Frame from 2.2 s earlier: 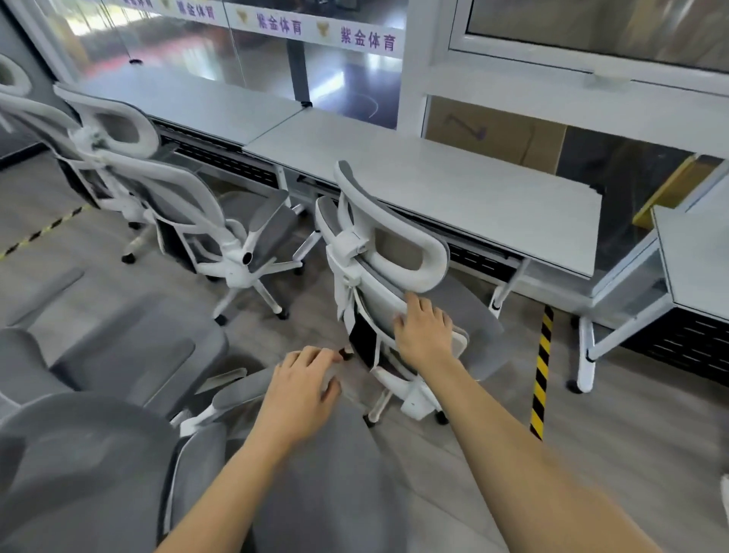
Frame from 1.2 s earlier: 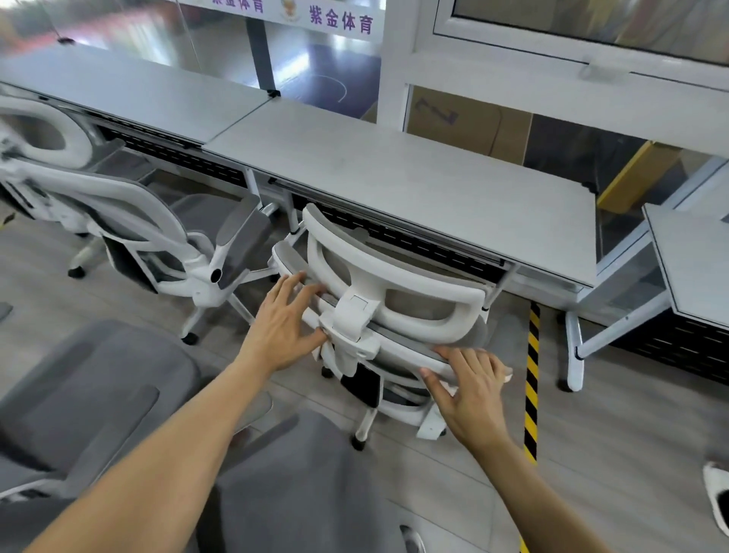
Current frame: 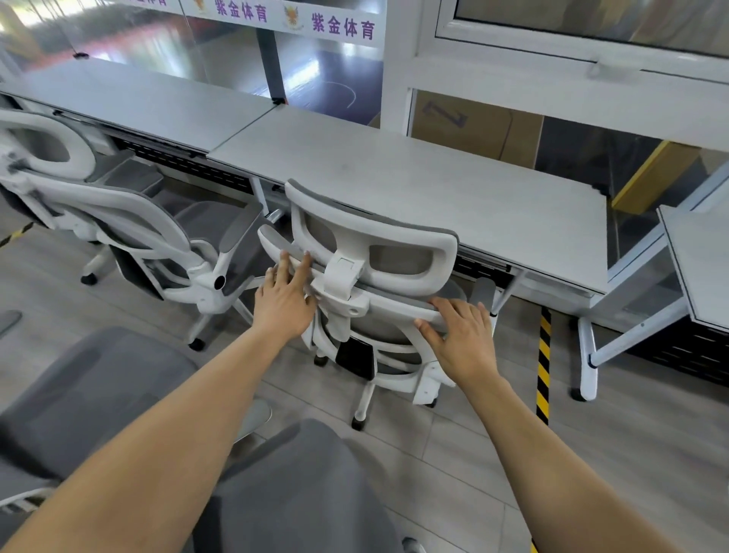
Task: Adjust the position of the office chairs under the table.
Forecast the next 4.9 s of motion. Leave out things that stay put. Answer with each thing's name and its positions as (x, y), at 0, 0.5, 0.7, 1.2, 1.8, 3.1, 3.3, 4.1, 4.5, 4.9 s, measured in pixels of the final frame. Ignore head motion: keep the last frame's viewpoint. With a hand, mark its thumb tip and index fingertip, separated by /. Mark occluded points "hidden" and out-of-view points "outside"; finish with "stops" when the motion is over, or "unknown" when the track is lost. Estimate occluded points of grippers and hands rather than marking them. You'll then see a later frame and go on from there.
white and grey mesh office chair: (285, 499) (285, 499) (285, 499) (285, 499) outside outside outside outside outside outside
left hand: (311, 298)/(308, 254) (316, 404)/(324, 359) (307, 517)/(316, 462) unknown
right hand: (423, 320)/(433, 305) (439, 429)/(444, 383) outside/(435, 497) unknown

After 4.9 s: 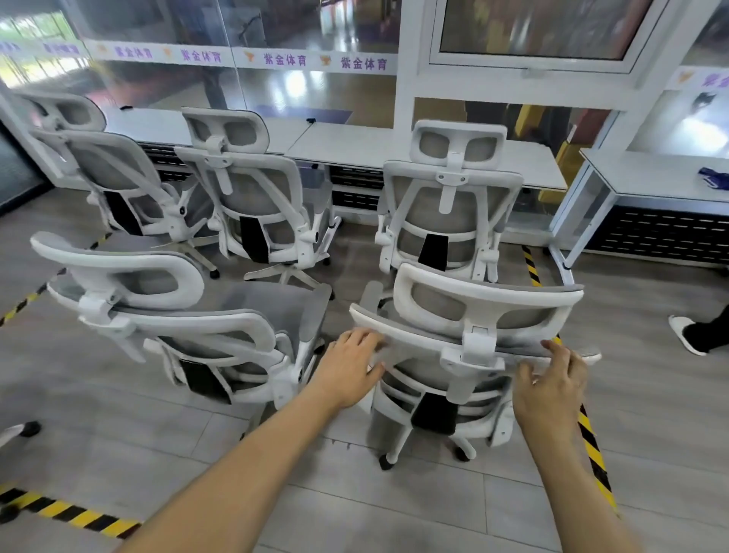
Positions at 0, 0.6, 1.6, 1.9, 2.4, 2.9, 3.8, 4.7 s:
white and grey mesh office chair: (456, 359) (253, 366) stops
white and grey mesh office chair: (199, 336) (199, 336) (187, 337) (173, 317) (155, 305) (161, 304) (296, 321) (296, 321)
left hand: (382, 360)/(382, 337) (120, 385)/(135, 373) (76, 306)/(75, 290) (57, 288)/(61, 278) (32, 273)/(42, 263) (31, 276)/(42, 264) outside unknown
right hand: (527, 363)/(544, 345) (233, 363)/(234, 343) (159, 315)/(193, 307) (129, 295)/(171, 292) (102, 285)/(140, 282) (107, 288)/(142, 277) outside outside

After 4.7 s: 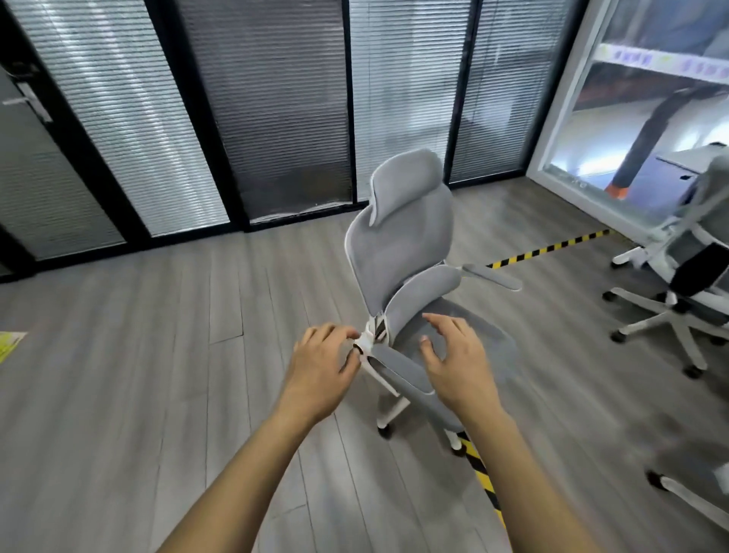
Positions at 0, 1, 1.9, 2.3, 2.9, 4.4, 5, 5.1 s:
white and grey mesh office chair: (697, 496) (697, 496) (697, 496) (697, 496) (697, 496) (697, 496) outside outside
white and grey mesh office chair: (421, 296) (410, 287) (408, 305) (429, 318) (502, 314) (623, 280) (617, 264) (611, 264)
left hand: (351, 342)/(355, 330) (359, 188)/(368, 181) (359, 203)/(374, 200) (381, 213)/(392, 213) (464, 221)/(469, 223) (628, 200)/(625, 198) outside outside
right hand: (420, 336)/(420, 315) (363, 230)/(367, 227) (357, 249)/(371, 259) (389, 259)/(409, 274) (499, 265)/(521, 277) (697, 232)/(716, 241) outside outside

